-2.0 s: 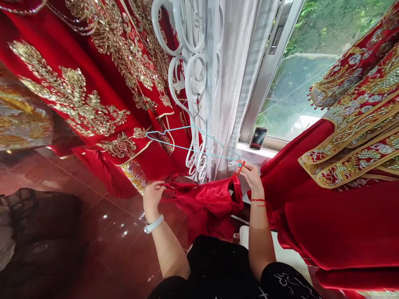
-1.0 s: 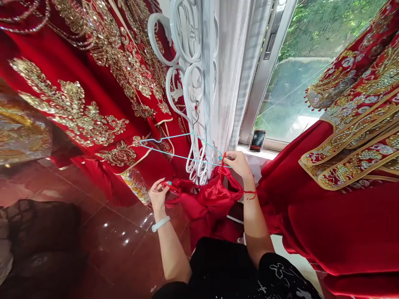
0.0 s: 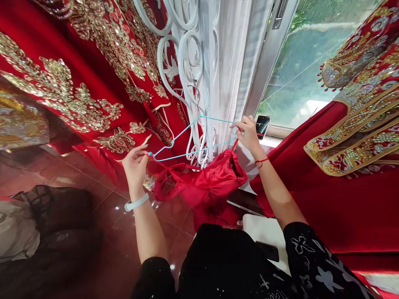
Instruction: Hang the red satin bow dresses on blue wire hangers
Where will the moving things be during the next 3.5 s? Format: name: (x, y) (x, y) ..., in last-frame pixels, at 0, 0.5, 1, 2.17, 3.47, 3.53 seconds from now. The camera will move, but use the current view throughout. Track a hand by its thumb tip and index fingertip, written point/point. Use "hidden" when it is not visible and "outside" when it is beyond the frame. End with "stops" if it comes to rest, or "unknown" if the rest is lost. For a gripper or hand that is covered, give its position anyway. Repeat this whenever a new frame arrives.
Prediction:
left hand: (150, 154)/(147, 149) (173, 147)/(175, 132) (181, 182)/(181, 180) (168, 151)/(158, 134) (174, 150)/(174, 149) (174, 150)/(174, 148)
right hand: (239, 129)/(230, 131) (234, 130)/(228, 126) (177, 159)/(170, 152) (180, 163)/(174, 161) (244, 172)/(249, 175) (248, 167)/(252, 171)

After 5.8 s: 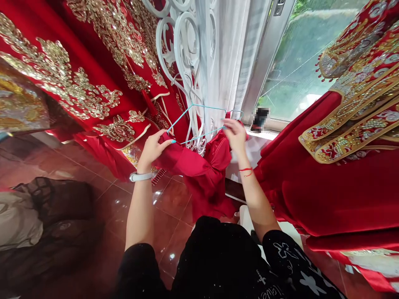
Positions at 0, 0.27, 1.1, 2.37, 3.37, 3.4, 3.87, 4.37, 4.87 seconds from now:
red satin bow dress: (203, 170) (207, 168) (213, 168) (209, 162) (201, 172) (201, 172) (203, 171) (202, 169) (202, 166)
left hand: (174, 139)/(172, 136) (182, 132)/(179, 125) (230, 132)/(229, 130) (207, 142)/(208, 139) (181, 209)/(185, 199) (180, 204)/(182, 193) (169, 137)/(157, 124) (163, 138)/(156, 129) (144, 133)/(145, 127)
right hand: (224, 128)/(221, 121) (244, 137)/(244, 129) (250, 118)/(247, 121) (236, 228)/(240, 229) (224, 213)/(222, 209) (224, 213)/(222, 209) (226, 124)/(228, 117) (228, 123)/(226, 119) (241, 118)/(236, 112)

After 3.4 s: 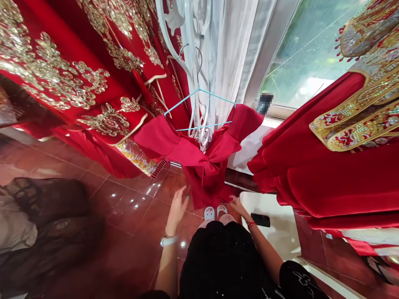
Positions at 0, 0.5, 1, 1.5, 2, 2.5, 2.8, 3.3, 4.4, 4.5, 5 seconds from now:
red satin bow dress: (204, 164) (208, 163) (207, 161) (206, 158) (208, 171) (211, 172) (211, 170) stops
blue wire hanger: (199, 110) (198, 108) (197, 112) (198, 113) (194, 115) (194, 115) (196, 112) (188, 113) (204, 112) (204, 112) (201, 111)
left hand: (186, 197)/(187, 186) (171, 128)/(155, 113) (164, 129)/(155, 119) (141, 124)/(141, 117) (158, 152)/(160, 145) (158, 161)/(161, 156) (164, 165)/(165, 165) (173, 163)/(175, 167) (173, 125)/(175, 128) (172, 127)/(172, 125) (186, 181)/(184, 184)
right hand: (228, 201)/(226, 197) (233, 112)/(235, 104) (234, 111)/(232, 106) (249, 105)/(243, 98) (248, 131)/(244, 134) (248, 130)/(247, 128) (249, 118)/(248, 115) (231, 119)/(228, 120) (242, 107)/(236, 108) (241, 107)/(236, 107) (198, 135)/(190, 131)

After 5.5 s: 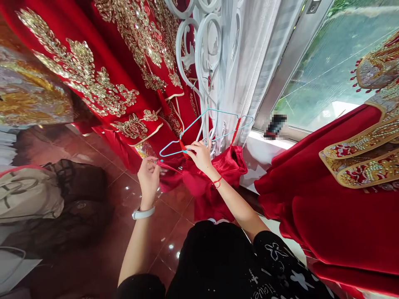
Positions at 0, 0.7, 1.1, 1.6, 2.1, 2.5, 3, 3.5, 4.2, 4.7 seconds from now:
red satin bow dress: (204, 183) (206, 178) (211, 177) (216, 176) (219, 174) (218, 172) (212, 174) (212, 172) (205, 174) (211, 173)
left hand: (162, 163)/(157, 160) (183, 151)/(181, 141) (184, 144)/(181, 144) (182, 142)/(180, 144) (182, 142)/(180, 142) (183, 142)/(181, 142) (180, 142)/(178, 142) (177, 150)/(164, 133) (172, 144)/(170, 141) unknown
right hand: (185, 150)/(182, 150) (190, 153)/(185, 152) (246, 165)/(247, 161) (270, 145)/(269, 150) (274, 135)/(275, 129) (249, 125)/(248, 125) (245, 134)/(244, 129) (223, 132)/(219, 123) (178, 144)/(175, 145) (240, 134)/(239, 125)

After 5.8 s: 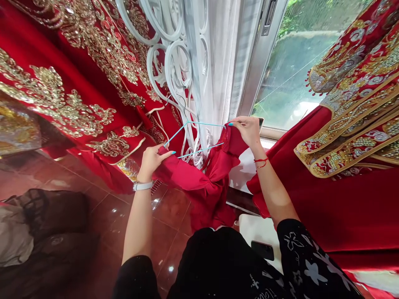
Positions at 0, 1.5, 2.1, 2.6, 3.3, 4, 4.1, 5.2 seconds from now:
red satin bow dress: (206, 179) (205, 174) (206, 175) (207, 174) (198, 181) (196, 181) (197, 180) (202, 193)
blue wire hanger: (193, 138) (187, 137) (188, 138) (188, 140) (188, 137) (190, 138) (192, 139) (182, 142)
left hand: (174, 151)/(167, 154) (225, 146)/(226, 144) (224, 148)/(223, 144) (214, 161)/(210, 152) (160, 145)/(156, 137) (153, 148)/(156, 145) (146, 146)/(150, 143) (158, 172)/(162, 167)
right hand: (231, 123)/(228, 125) (227, 136)/(226, 134) (241, 139)/(237, 134) unknown

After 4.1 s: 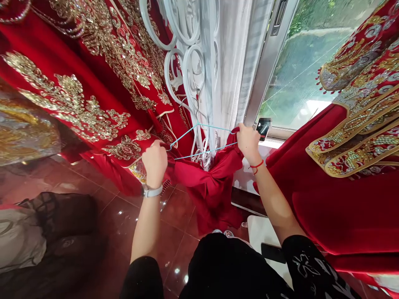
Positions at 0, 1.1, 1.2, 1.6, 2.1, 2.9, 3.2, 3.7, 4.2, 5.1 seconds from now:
red satin bow dress: (208, 181) (213, 194) (214, 195) (214, 197) (215, 194) (213, 192) (215, 193) (213, 194) (217, 189) (213, 191)
blue wire hanger: (202, 140) (193, 143) (193, 143) (193, 143) (193, 143) (195, 139) (196, 142) (201, 142) (205, 141) (199, 140)
left hand: (159, 149)/(161, 145) (170, 174)/(173, 168) (171, 174)/(174, 168) (165, 179)/(168, 173) (161, 183)/(162, 178) (172, 185)/(166, 179) (169, 182)/(164, 180) (154, 178)/(145, 169) (173, 157)/(158, 136) (170, 191)/(167, 193)
right hand: (241, 132)/(236, 131) (245, 170)/(242, 171) (245, 172)/(245, 174) (247, 160)/(245, 165) (243, 143)/(241, 137) (225, 145)/(227, 146) (226, 139)/(231, 142) (236, 136)/(236, 139) (236, 135)/(236, 137) (177, 165)/(175, 164)

